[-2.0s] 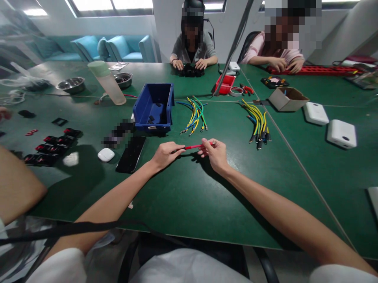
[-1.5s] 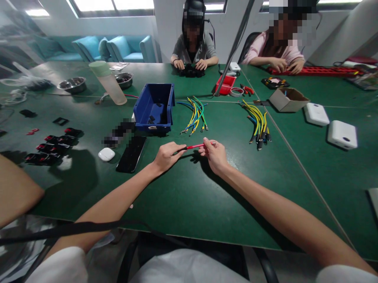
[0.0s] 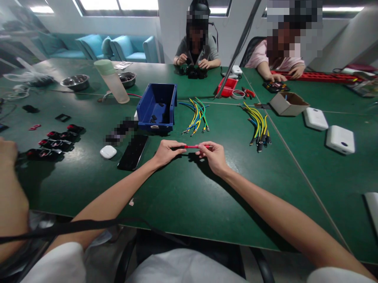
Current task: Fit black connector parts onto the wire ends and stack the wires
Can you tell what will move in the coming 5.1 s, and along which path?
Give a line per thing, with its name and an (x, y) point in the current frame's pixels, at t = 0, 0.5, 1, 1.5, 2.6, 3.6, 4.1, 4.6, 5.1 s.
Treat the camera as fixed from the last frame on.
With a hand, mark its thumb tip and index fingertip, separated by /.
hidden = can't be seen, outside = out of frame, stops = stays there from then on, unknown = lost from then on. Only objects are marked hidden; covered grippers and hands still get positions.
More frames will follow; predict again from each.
right hand: (199, 146)/(199, 146) (201, 144)/(204, 143) (198, 147)/(198, 147) (197, 146)/(196, 150) (195, 150)/(194, 151) (195, 150)/(194, 152) (195, 149)/(194, 153) (194, 149)/(193, 154) (196, 147)/(195, 150)

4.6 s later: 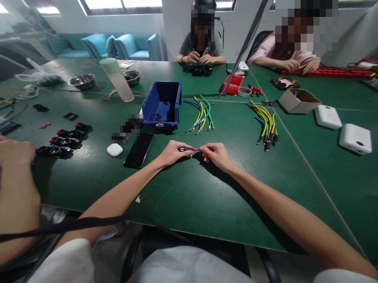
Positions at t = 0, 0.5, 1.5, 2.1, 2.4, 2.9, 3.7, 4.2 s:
red wire: (199, 149) (202, 147) (206, 142) (206, 141) (206, 142) (208, 143) (244, 141) (296, 82)
black connector sleeve: (188, 149) (190, 147) (194, 145) (194, 144) (195, 145) (197, 146) (230, 145) (272, 96)
left hand: (193, 152)/(194, 149) (194, 151)/(194, 148) (194, 151)/(195, 145) (193, 150)/(191, 147) (193, 151)/(190, 151) (193, 152)/(192, 152) (191, 157)/(193, 159) (192, 155)/(193, 157)
right hand: (200, 148)/(199, 152) (202, 145)/(200, 149) (214, 137)/(213, 139) (213, 135)/(211, 141) (210, 139)/(206, 141) (211, 140)/(210, 139) (248, 138)/(248, 131) (301, 79)/(306, 67)

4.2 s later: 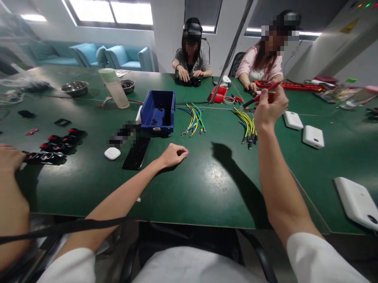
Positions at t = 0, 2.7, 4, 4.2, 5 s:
red wire: (264, 93) (251, 128) stops
black connector sleeve: (249, 103) (248, 139) (251, 140) stops
left hand: (188, 154)/(189, 156) (165, 125)/(168, 120) (165, 123)/(166, 118) (166, 122)/(166, 119) (166, 119)/(166, 120)
right hand: (267, 91)/(269, 82) (251, 122)/(256, 122) (222, 121)/(224, 122) (214, 124)/(217, 125) (205, 129)/(207, 132)

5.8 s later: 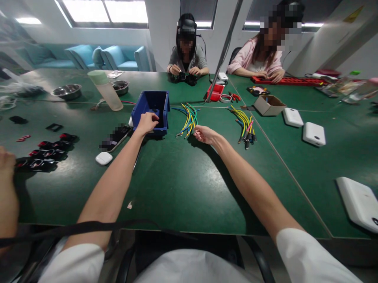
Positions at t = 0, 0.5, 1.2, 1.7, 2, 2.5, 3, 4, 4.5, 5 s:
yellow-green wire: (192, 128) (193, 124) (207, 145) (209, 147) (207, 144) (203, 144) (200, 143) (200, 145) (198, 143) (196, 141)
black connector sleeve: hidden hidden hidden (175, 138) (181, 145) (186, 149) (187, 148) (187, 152) stops
left hand: (158, 123)/(159, 120) (158, 122)/(159, 120) (154, 116)/(156, 115) (174, 140)/(174, 137) (180, 145)/(181, 143) (186, 153)/(188, 147) (185, 154)/(187, 146) (187, 156)/(189, 148) (186, 154)/(187, 152) (185, 153)/(187, 151)
right hand: (193, 129)/(196, 131) (188, 132)/(189, 131) (193, 144)/(195, 145) (202, 144)/(199, 145) (201, 142)/(197, 145) (196, 145)/(197, 146) (194, 145)/(194, 146) (191, 148)/(196, 143) (189, 148)/(194, 137) (188, 147)/(191, 139)

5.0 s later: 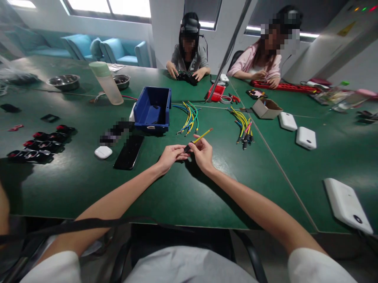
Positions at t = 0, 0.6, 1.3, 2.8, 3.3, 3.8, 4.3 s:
yellow-green wire: (199, 138) (231, 125) (254, 118) hidden (248, 123) stops
black connector sleeve: (187, 149) (221, 130) (251, 135) hidden (245, 135) stops
left hand: (187, 150)/(189, 148) (190, 156)/(192, 149) (186, 155)/(190, 152) (159, 122)/(162, 121) (161, 117)/(160, 115) stops
right hand: (191, 144)/(193, 137) (223, 126)/(231, 115) (251, 123)/(255, 119) unknown

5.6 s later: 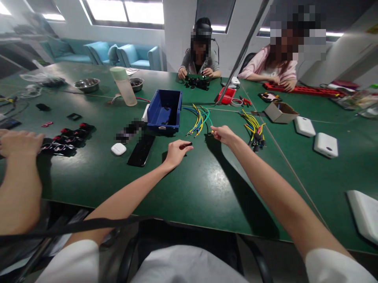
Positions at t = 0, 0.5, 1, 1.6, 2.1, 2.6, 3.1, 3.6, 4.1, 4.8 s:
green wire: (209, 117) (214, 119) (224, 121) (231, 128) (230, 128) (231, 127) (230, 130) (230, 131) (229, 129) (225, 126)
black connector sleeve: (187, 145) (188, 146) (189, 148) (192, 149) (192, 150) (192, 150) (198, 146) (198, 147) stops
left hand: (193, 148)/(192, 144) (192, 149)/(193, 146) (193, 149)/(194, 146) (195, 152)/(197, 149) (196, 152)/(197, 149) (196, 152)/(196, 149) (196, 152)/(198, 147) (196, 151)/(197, 147) (196, 152)/(197, 148) (198, 154)/(196, 149)
right hand: (210, 129)/(214, 130) (214, 139)/(217, 138) (208, 140)/(212, 141) (208, 144)/(212, 144) (205, 145)/(209, 144) (203, 146)/(207, 146) (204, 145)/(207, 145) (204, 145)/(205, 146) (202, 146)/(204, 146) (199, 148)/(202, 144)

